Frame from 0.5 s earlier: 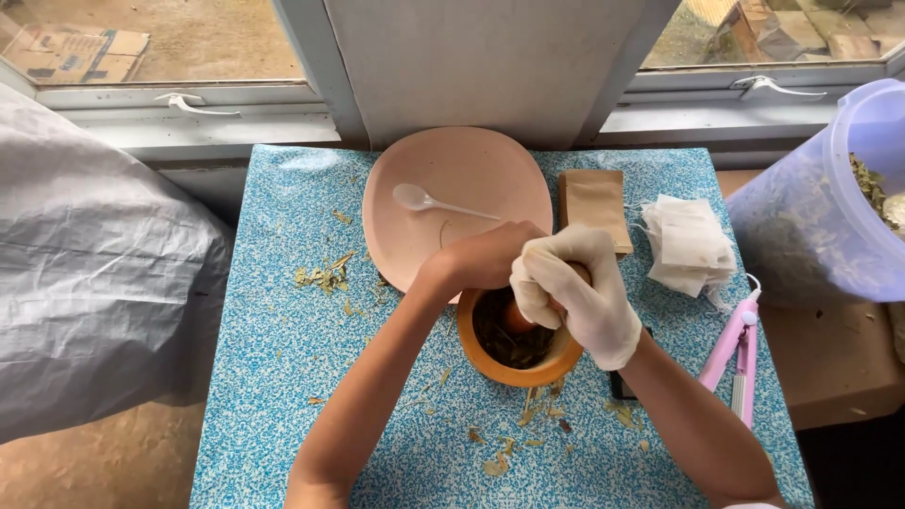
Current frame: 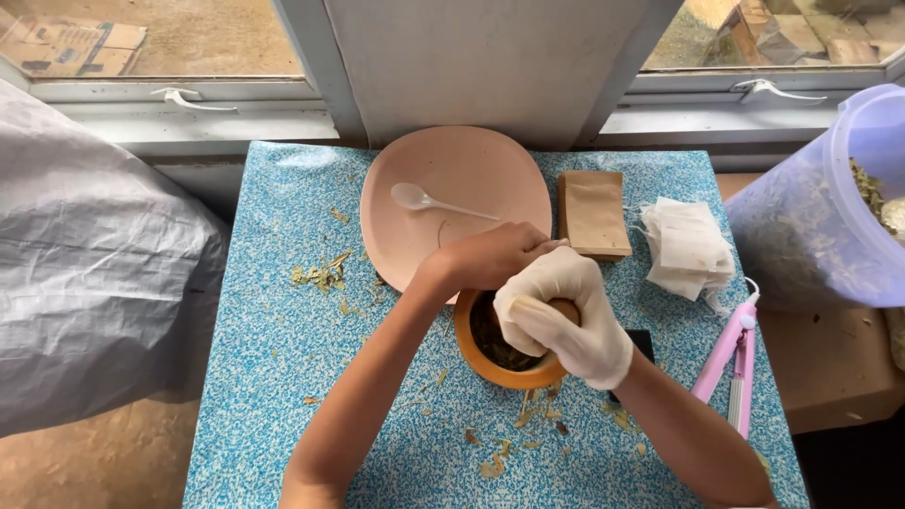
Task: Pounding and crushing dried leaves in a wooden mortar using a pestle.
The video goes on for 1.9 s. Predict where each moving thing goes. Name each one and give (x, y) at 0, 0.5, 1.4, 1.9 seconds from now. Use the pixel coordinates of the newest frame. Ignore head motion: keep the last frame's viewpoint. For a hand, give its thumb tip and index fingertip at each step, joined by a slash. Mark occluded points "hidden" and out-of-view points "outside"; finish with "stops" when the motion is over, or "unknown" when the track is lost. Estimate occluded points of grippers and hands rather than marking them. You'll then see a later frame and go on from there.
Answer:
right hand: (499, 303)/(542, 356) (492, 319)/(546, 365) (508, 319)/(561, 366) (517, 291)/(537, 353)

